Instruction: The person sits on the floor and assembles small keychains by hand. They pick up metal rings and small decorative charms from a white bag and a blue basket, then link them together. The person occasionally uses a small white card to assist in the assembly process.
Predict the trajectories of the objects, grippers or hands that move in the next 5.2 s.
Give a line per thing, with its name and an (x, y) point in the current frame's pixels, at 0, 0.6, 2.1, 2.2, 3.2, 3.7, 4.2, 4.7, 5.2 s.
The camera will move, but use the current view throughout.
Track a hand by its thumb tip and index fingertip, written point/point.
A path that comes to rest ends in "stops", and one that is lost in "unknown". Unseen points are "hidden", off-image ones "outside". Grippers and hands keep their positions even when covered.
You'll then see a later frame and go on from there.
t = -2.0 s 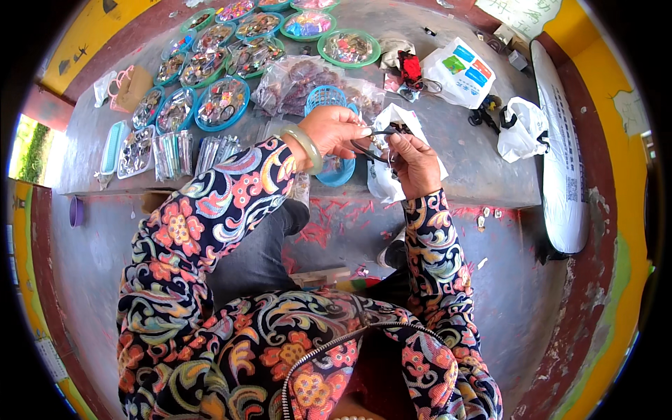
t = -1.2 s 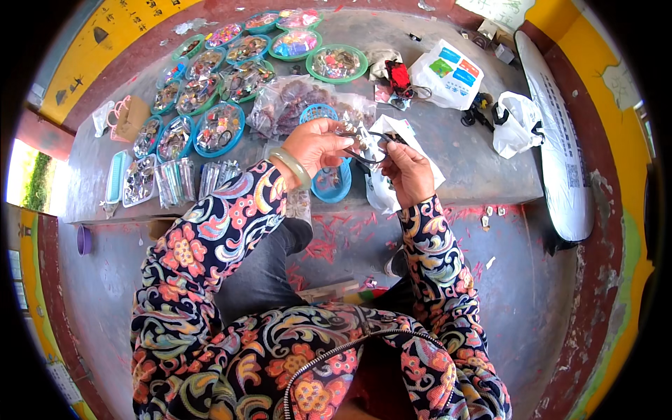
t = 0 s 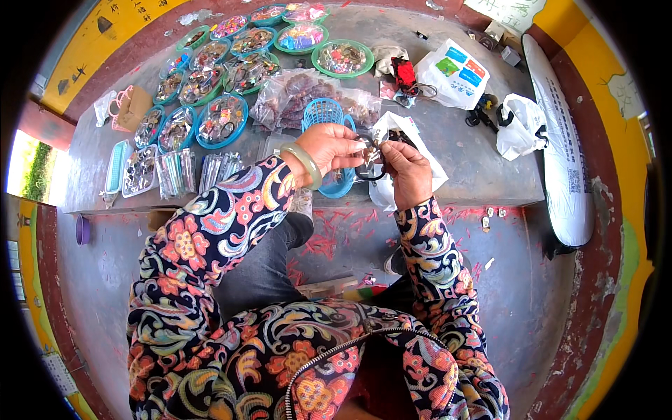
black hair tie in a clear packet: (371, 161) (369, 169) (378, 146) (379, 146) (364, 165) (361, 158) (358, 153) (351, 160) (342, 166)
left hand: (359, 141)/(363, 142) (364, 145)/(368, 150) (362, 140)/(367, 148) (362, 140)/(367, 148) (365, 137)/(367, 140) (354, 126)/(360, 132) (354, 126)/(357, 134) (328, 105)/(332, 109) (318, 98)/(326, 101)
right hand: (387, 147)/(382, 144) (395, 143)/(387, 142) (402, 137)/(396, 139) (402, 137)/(396, 139) (379, 148)/(372, 148) (377, 149)/(371, 152) (379, 150)/(376, 151) (374, 157)/(370, 158) (354, 174)/(355, 179)

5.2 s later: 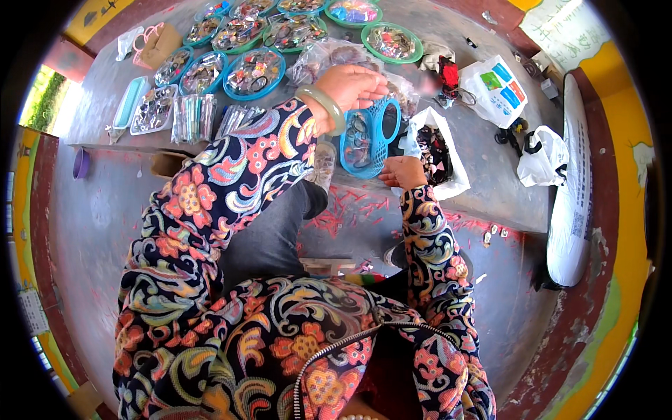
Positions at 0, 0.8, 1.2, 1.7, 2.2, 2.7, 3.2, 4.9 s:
black hair tie in a clear packet: (376, 149) (356, 153) stops
stack of clear packets with red strips: hidden (300, 129) (300, 129) (300, 129) (300, 129) (300, 129) (305, 126) (323, 146)
left hand: (379, 76)/(383, 80) (259, 50)/(280, 45) (286, 59)/(304, 55) (288, 60)/(305, 58) (223, 72)/(238, 69) (298, 141)/(292, 142) (308, 147)/(297, 137) (355, 115)/(371, 113)
right hand: (385, 160)/(384, 165) (386, 178)/(384, 176) (368, 172)/(368, 169) (373, 173)/(371, 170) (398, 205)/(396, 202) (406, 246)/(405, 241) (404, 247)/(406, 245) (420, 173)/(413, 169)

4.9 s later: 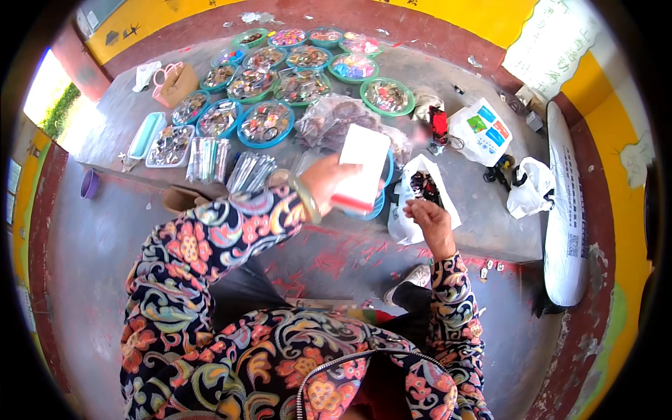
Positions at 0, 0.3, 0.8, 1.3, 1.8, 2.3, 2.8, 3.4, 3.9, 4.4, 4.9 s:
stack of clear packets with red strips: (359, 168) (394, 185) (387, 197) (377, 201) (376, 206) (335, 160) (311, 180) (336, 163) stops
single clear packet with a red strip: hidden hidden hidden (372, 202) (375, 207) (426, 184) (406, 195) (420, 191) (409, 186) (388, 192) (394, 194)
left hand: (366, 162)/(377, 161) (378, 204)/(383, 194) (378, 214)/(382, 201) (373, 218)/(379, 203) (371, 229)/(380, 210) (337, 169)/(340, 160) (300, 188)/(301, 183) (394, 179)/(410, 155) (402, 184)/(401, 190) (380, 192)/(380, 197) (384, 201)/(384, 203)
right hand: (417, 212)/(411, 209) (416, 197)/(406, 201) (395, 199)/(398, 204) (387, 207)/(389, 202) (399, 198)/(397, 198) (454, 186)/(449, 190) (433, 188)/(430, 192) (434, 191)/(431, 196) (441, 191)/(422, 189) (401, 208)/(394, 208) (397, 209)/(395, 210)

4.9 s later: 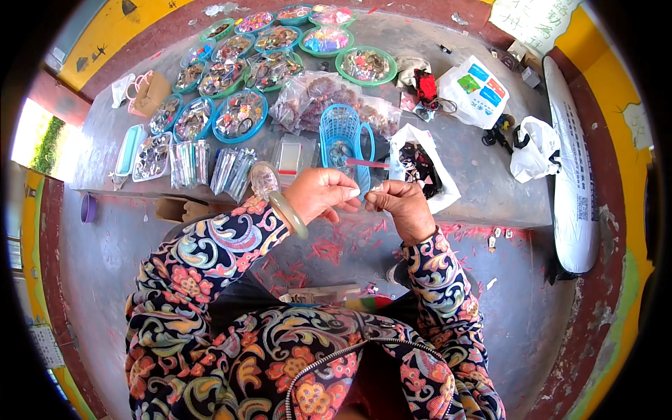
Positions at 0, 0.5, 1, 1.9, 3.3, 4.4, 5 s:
single clear packet with a red strip: (365, 178) (356, 186) (361, 188) (360, 187) (347, 175) hidden hidden
left hand: (354, 190)/(356, 191) (353, 186)/(359, 184) (345, 165)/(354, 162) (350, 187)/(353, 189) (338, 176)/(339, 176) (342, 209)/(338, 208) (339, 185)/(343, 184)
right hand: (372, 196)/(370, 196) (365, 202)/(374, 203) (378, 192)/(385, 195) (365, 208)/(366, 206) (385, 175)/(378, 174) (350, 221)/(350, 207) (353, 220)/(346, 198)

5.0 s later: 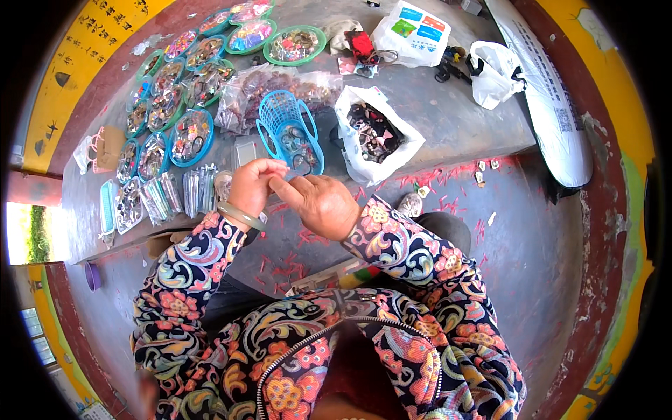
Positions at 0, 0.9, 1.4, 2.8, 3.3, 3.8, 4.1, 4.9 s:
single clear packet with a red strip: hidden (275, 179) (273, 178) (277, 176) (271, 177) (272, 177) (285, 191) (277, 189)
brown hair tie with pearl beads: hidden hidden hidden (380, 114) (376, 123) (342, 130) (307, 175) (292, 179)
left hand: (280, 170)/(284, 167) (271, 177)/(272, 174) (269, 176)/(271, 173) (270, 175)/(270, 173) (268, 174)/(265, 177) (272, 179)/(276, 177) (281, 190)/(288, 186) (258, 172)/(268, 170)
right hand: (297, 199)/(280, 181) (346, 184)/(345, 179) (370, 159)/(377, 150) (388, 104)/(386, 105) (375, 120)/(374, 115) (346, 117)/(339, 117) (305, 157)/(299, 158) (301, 160)/(278, 165)

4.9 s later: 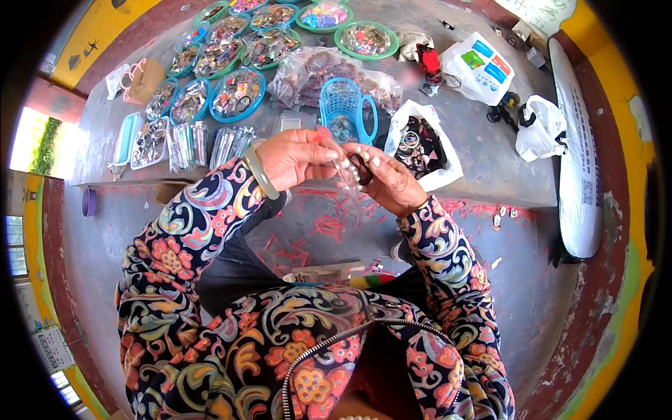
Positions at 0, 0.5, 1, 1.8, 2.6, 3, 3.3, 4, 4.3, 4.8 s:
single clear packet with a red strip: (341, 173) (326, 159) (331, 166) (341, 178) (341, 183) (341, 182) (341, 181) (336, 183) (338, 183) (340, 164)
brown hair tie with pearl beads: (358, 169) (359, 150) (336, 161) (342, 176) (342, 185) (342, 186) (341, 188) (336, 189) (339, 189) (342, 178)
left hand: (328, 151)/(338, 152) (324, 155)/(327, 158) (323, 168)/(320, 168) (339, 172)/(334, 177) (340, 170)/(348, 174) (338, 166)/(349, 169) (338, 164)/(349, 168) (334, 160)/(346, 164) (335, 157)/(347, 162) (330, 138)/(343, 148)
right hand: (377, 154)/(346, 150) (380, 149)/(372, 143) (356, 164)/(352, 153) (355, 174)/(351, 168) (360, 177)/(356, 166) (362, 174)/(356, 166) (361, 180)/(352, 166) (358, 181)/(347, 169) (356, 175)/(349, 164) (358, 162)/(356, 164)

